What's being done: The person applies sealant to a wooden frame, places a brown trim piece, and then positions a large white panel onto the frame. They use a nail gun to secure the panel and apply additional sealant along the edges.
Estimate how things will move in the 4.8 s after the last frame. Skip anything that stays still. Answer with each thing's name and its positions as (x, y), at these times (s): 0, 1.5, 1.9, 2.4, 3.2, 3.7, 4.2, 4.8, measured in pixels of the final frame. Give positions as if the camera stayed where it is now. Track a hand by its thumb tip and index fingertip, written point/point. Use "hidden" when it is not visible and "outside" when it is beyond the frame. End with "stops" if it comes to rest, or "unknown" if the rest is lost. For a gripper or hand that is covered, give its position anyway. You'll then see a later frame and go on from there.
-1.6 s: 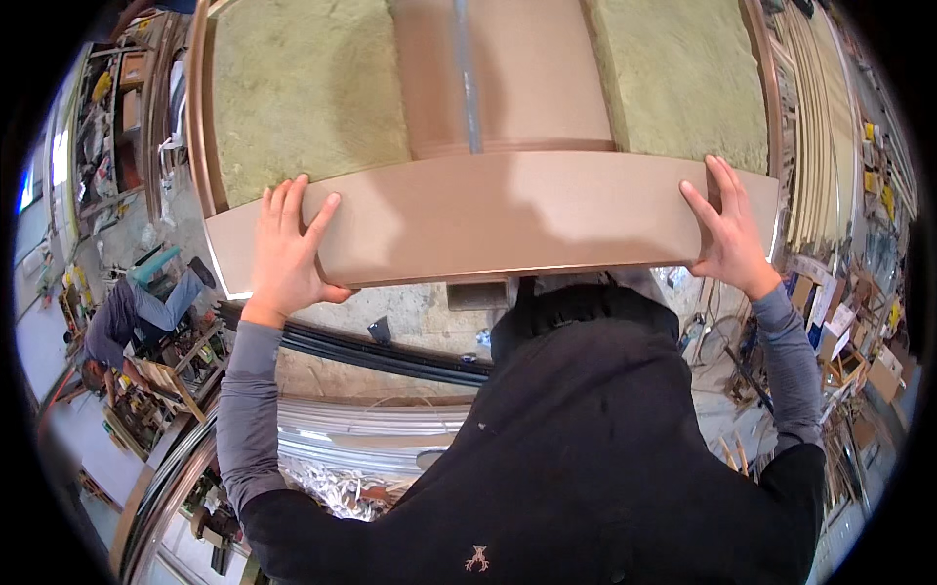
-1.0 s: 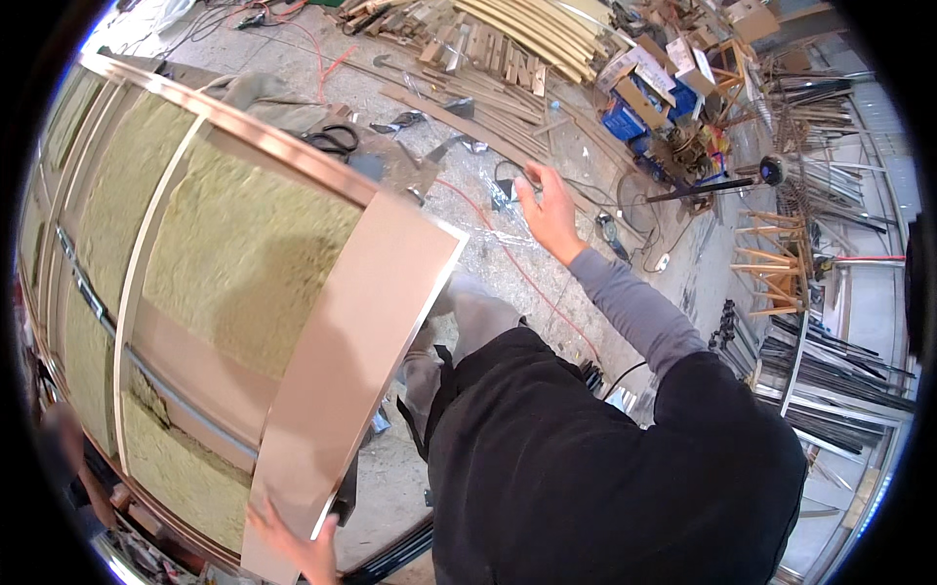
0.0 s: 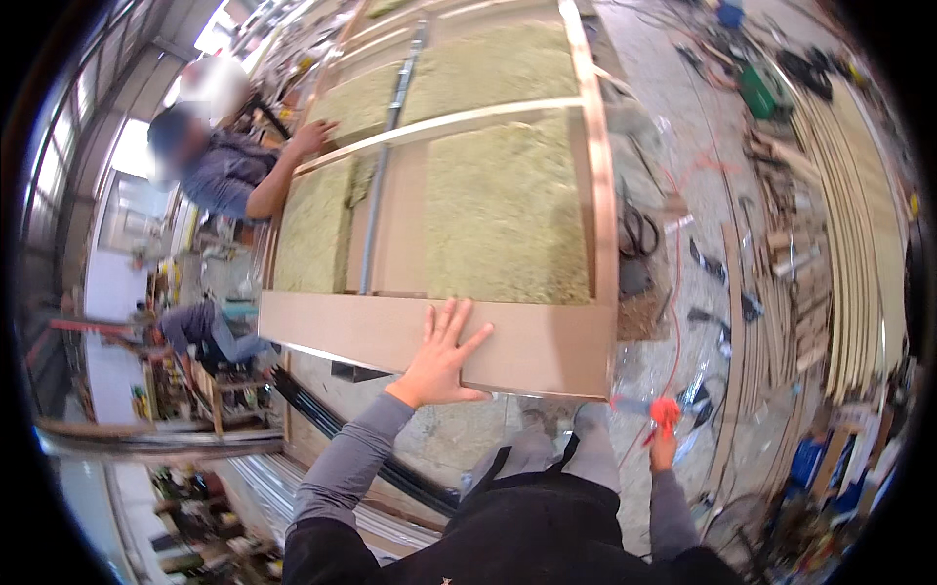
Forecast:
orange caulking gun with clear barrel: (644, 408) (398, 276) (408, 236) (496, 285) (682, 405) (760, 471) (777, 534) (620, 381)
left hand: (484, 399)/(492, 327) (264, 319)/(272, 314) (276, 299)/(287, 294) (294, 318)/(305, 314) (404, 351)/(439, 350) (562, 378)/(623, 400) (646, 425)/(693, 455) (347, 360)/(387, 361)
right hand: (660, 428)/(657, 427) (258, 354)/(292, 337) (243, 299)/(287, 296) (310, 340)/(383, 282) outside/(772, 523) unknown

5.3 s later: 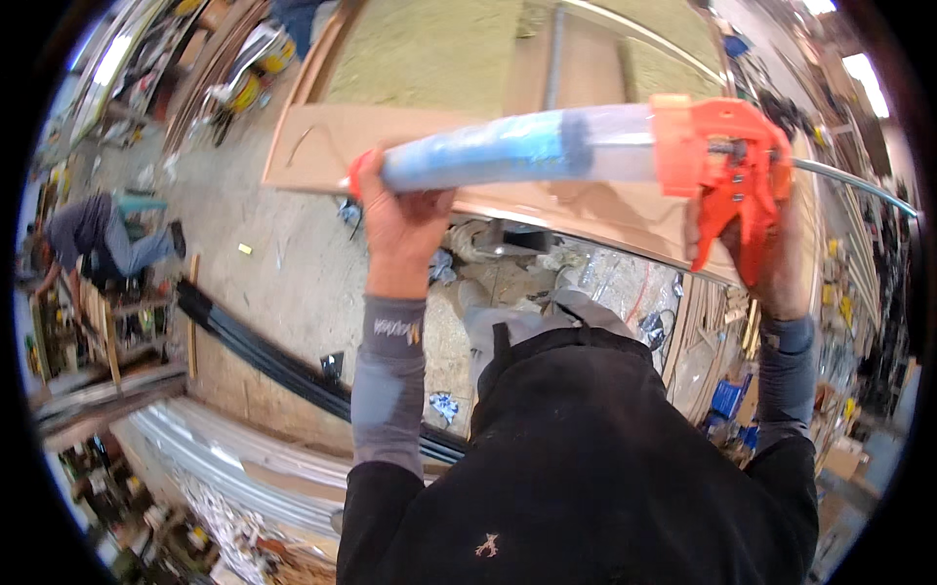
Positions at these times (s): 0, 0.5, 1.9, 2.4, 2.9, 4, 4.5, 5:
orange caulking gun with clear barrel: (571, 145) (716, 348) (640, 276) stops
long copper-colored metal sheet: hidden hidden (460, 535) (461, 516) (460, 532) (605, 402) (734, 191) (714, 167)
light blue printed protective film with black backing: hidden hidden (460, 535) (461, 516) (460, 532) (605, 402) (734, 191) (714, 167)
left hand: (374, 148)/(398, 146) (740, 309)/(732, 299) (558, 523)/(562, 521) (524, 477)/(525, 467) (535, 499)/(537, 492) (578, 485)/(567, 473) (727, 215)/(713, 191) (750, 206)/(738, 188)
right hand: (801, 178)/(698, 168) (824, 395)/(810, 378) (644, 305)/(651, 301) (528, 453)/(524, 444) (510, 497)/(513, 488) (755, 354)/(745, 352) (804, 251)/(791, 246) (782, 190)/(768, 188)

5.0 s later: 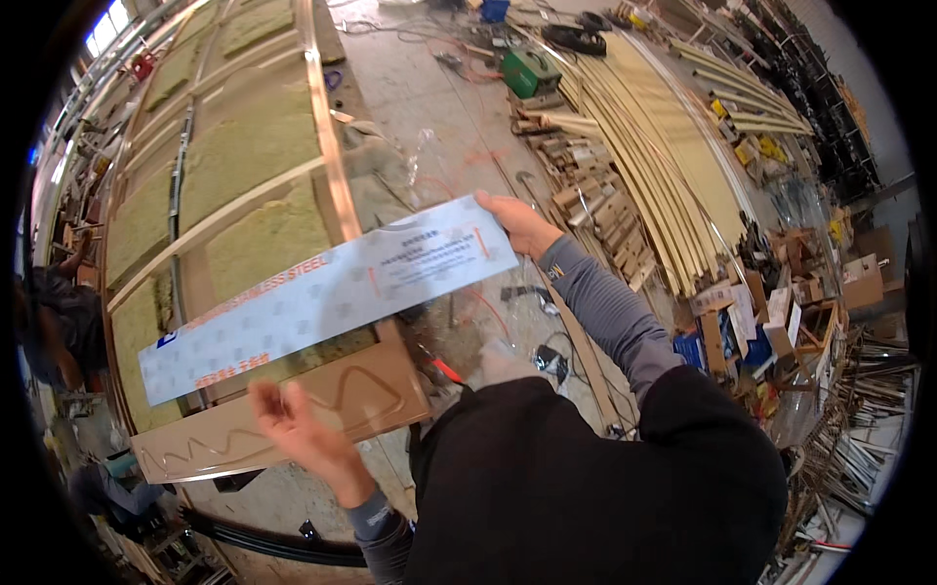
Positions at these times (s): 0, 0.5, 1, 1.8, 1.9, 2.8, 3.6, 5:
long copper-colored metal sheet: (329, 294) (331, 300) (287, 314) (284, 317) (284, 316) (291, 310) (303, 307) (293, 308)
light blue printed protective film with black backing: (329, 294) (331, 300) (287, 314) (284, 317) (284, 316) (291, 310) (303, 307) (293, 308)
left hand: (296, 381)/(282, 367) (522, 296)/(515, 273) (517, 285)/(508, 281) (515, 300)/(509, 297) (514, 299)/(508, 296) (508, 297)/(513, 278) stops
right hand: (481, 190)/(464, 205) (536, 214)/(484, 212) (563, 200)/(477, 204) (553, 196)/(479, 197) (562, 193)/(478, 198) (553, 189)/(477, 196) (564, 183)/(478, 195) (550, 189)/(472, 204)

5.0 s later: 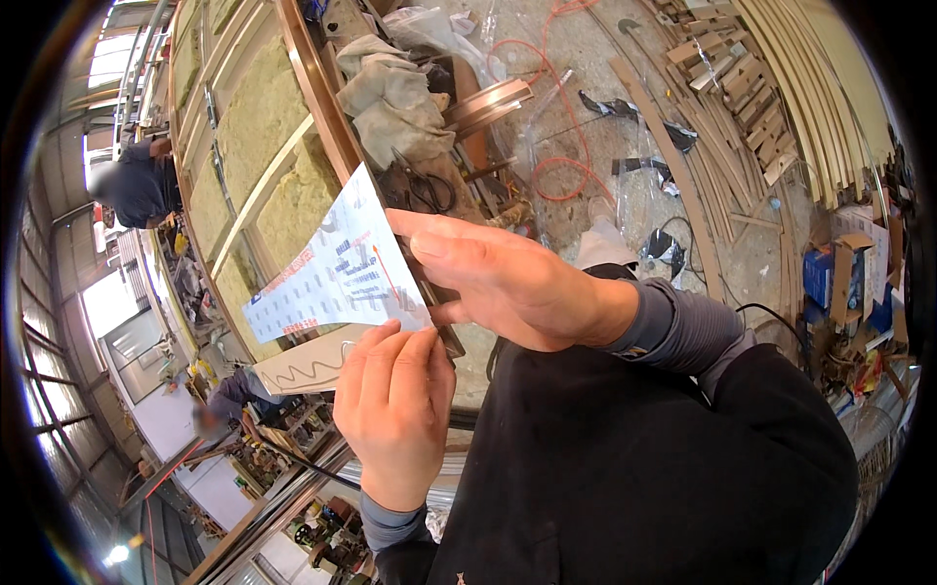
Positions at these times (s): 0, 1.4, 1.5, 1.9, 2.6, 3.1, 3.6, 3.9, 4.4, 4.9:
long copper-colored metal sheet: (325, 278) (285, 304) (295, 307) (315, 298) (306, 303) (305, 308) (311, 298) (327, 276) (335, 271) (334, 263)
light blue printed protective film with black backing: (325, 278) (285, 304) (295, 307) (315, 298) (306, 303) (301, 313) (305, 303) (305, 276) (281, 311) (287, 299)
left hand: (428, 351)/(424, 335) (424, 306)/(421, 308) (420, 296)/(419, 300) (456, 292)/(436, 276) (460, 259)/(448, 267) (437, 258)/(411, 241) (383, 232)/(379, 234) (260, 285)/(267, 287) (349, 273)/(303, 256) (358, 253)/(319, 244)
right hand: (428, 241)/(373, 234) (435, 226)/(389, 223) (441, 229)/(410, 219) (478, 204)/(437, 223) (465, 243)/(444, 234) (458, 239)/(454, 231) (452, 240)/(457, 238) (481, 203)/(480, 202) (508, 172)/(518, 167) (369, 206)/(397, 177)

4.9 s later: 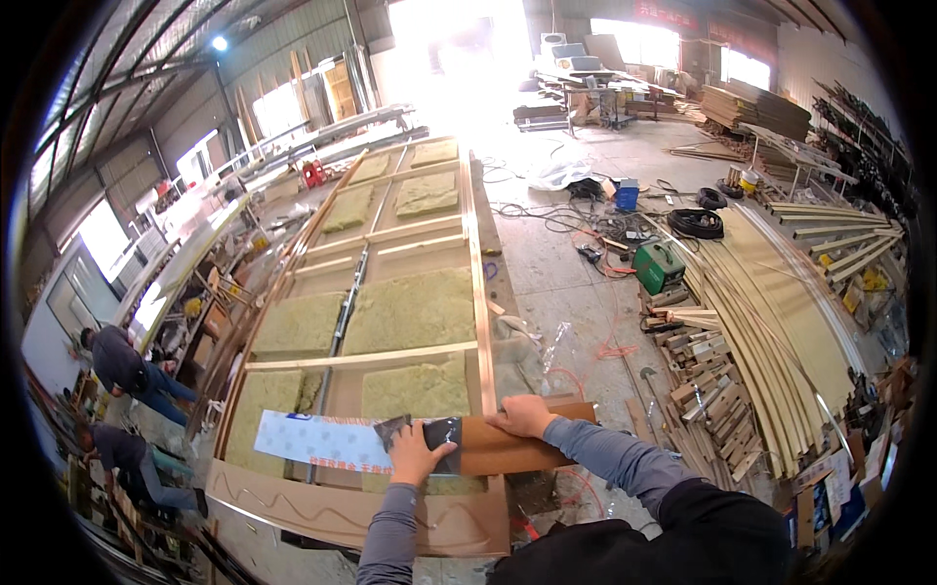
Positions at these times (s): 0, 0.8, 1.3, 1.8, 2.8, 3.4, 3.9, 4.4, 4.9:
long copper-colored metal sheet: (425, 445) (421, 386) (386, 457) (365, 536) outside outside outside outside outside
light blue printed protective film with black backing: (359, 442) (319, 405) (234, 502) (239, 584) outside outside outside outside hidden
left hand: (454, 448)/(420, 425) (300, 427)/(290, 432) (203, 496)/(208, 485) outside outside outside outside outside unknown
right hand: (488, 420)/(510, 414) (514, 331)/(562, 319) (681, 294)/(754, 259) (655, 437)/(715, 354) outside outside outside outside outside

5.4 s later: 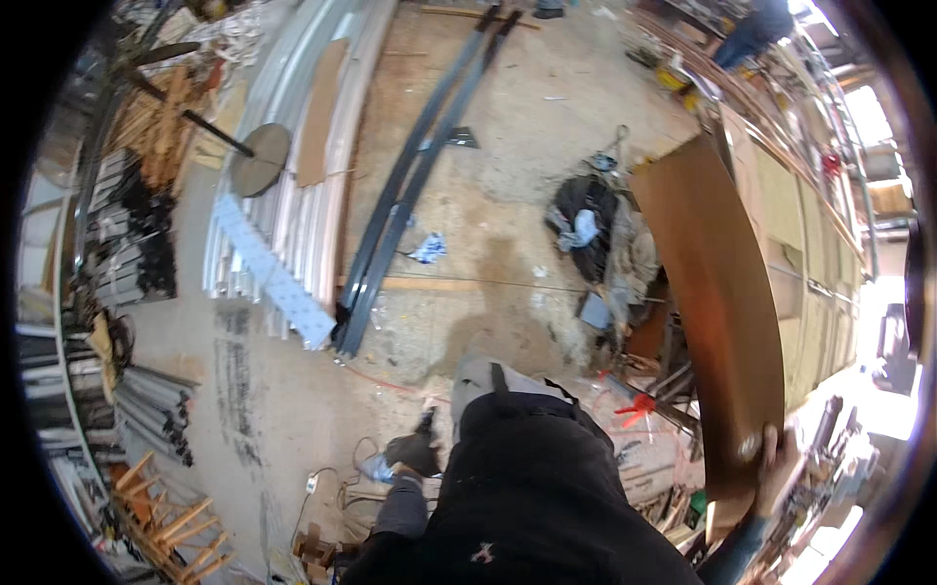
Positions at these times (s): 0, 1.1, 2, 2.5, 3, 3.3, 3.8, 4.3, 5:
long copper-colored metal sheet: (725, 314) (781, 325) (768, 246) (758, 230) (751, 225) (762, 226) (755, 227) (784, 305) (745, 318)
left hand: (381, 432)/(366, 428) (764, 350)/(761, 350) (777, 242)/(777, 247) (770, 227)/(771, 234) (763, 218)/(763, 235) (763, 211)/(763, 227) (752, 208)/(751, 222) (791, 223)/(790, 215) (771, 238)/(766, 223)
right hand: (772, 430)/(773, 442) (791, 406)/(785, 424) (790, 365)/(788, 381) (798, 348)/(801, 364) (799, 347)/(803, 368) (808, 339)/(813, 359) (795, 336)/(799, 359) (796, 311)/(787, 338) (772, 310)/(763, 331)

